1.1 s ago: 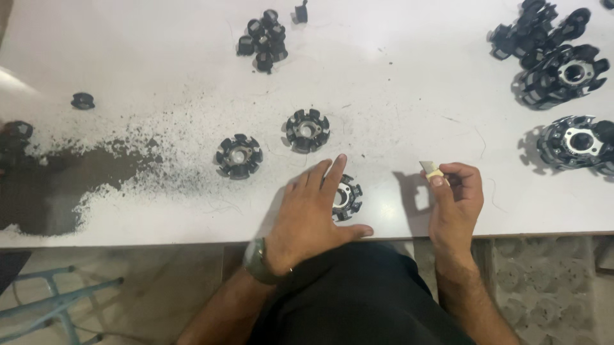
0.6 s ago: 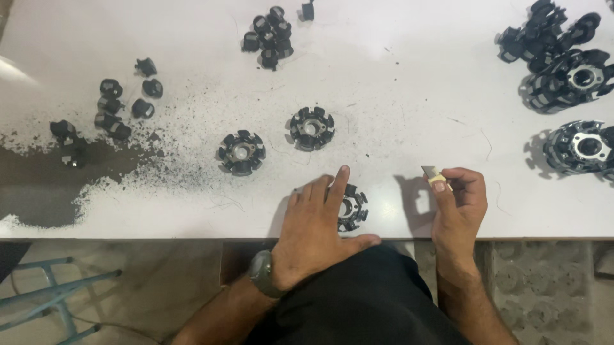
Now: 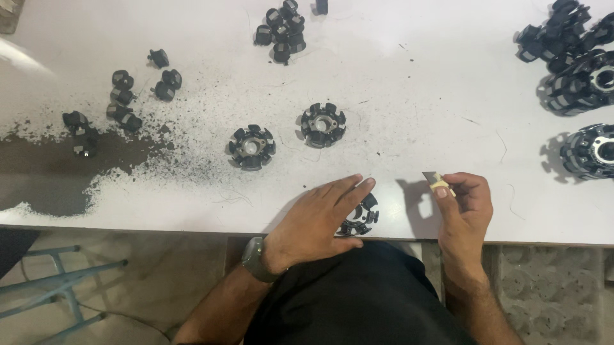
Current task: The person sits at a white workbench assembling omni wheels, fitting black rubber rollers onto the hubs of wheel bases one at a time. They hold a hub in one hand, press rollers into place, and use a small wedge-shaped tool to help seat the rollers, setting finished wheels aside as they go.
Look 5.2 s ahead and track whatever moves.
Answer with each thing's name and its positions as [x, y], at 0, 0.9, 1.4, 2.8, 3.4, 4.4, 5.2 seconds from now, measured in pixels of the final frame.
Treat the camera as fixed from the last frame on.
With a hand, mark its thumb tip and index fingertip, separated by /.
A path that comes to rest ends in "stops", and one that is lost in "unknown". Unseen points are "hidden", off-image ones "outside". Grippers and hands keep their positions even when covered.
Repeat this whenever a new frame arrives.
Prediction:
small wedge-shaped blade tool: [436, 182] [383, 223] [378, 225] [375, 222] [373, 221] [415, 204] [392, 194]
left hand: [361, 246]/[368, 179] [359, 218]/[355, 207] [355, 219]/[355, 209] [353, 213]/[352, 207] [353, 214]/[351, 207] [344, 198]/[338, 189] [355, 199]/[356, 191]
right hand: [440, 189]/[449, 179] [376, 225]/[382, 216] [371, 222]/[376, 214] [369, 224]/[371, 214] [369, 221]/[370, 215] [411, 209]/[419, 201] [391, 212]/[394, 202]

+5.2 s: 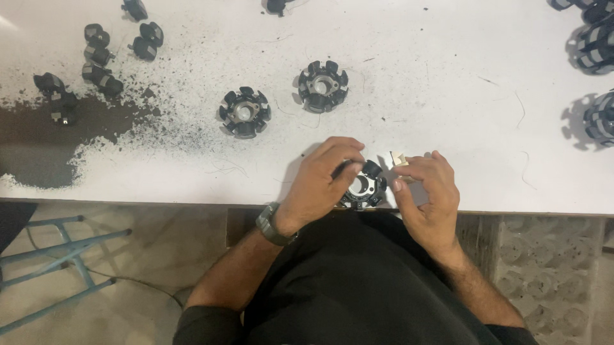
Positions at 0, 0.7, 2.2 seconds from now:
small wedge-shaped blade tool: [397, 161] [380, 160] [377, 195]
left hand: [357, 167]/[358, 159] [349, 179]/[351, 172] [353, 181]/[353, 172]
right hand: [394, 180]/[398, 170] [369, 181]/[379, 164] [370, 196]/[375, 187]

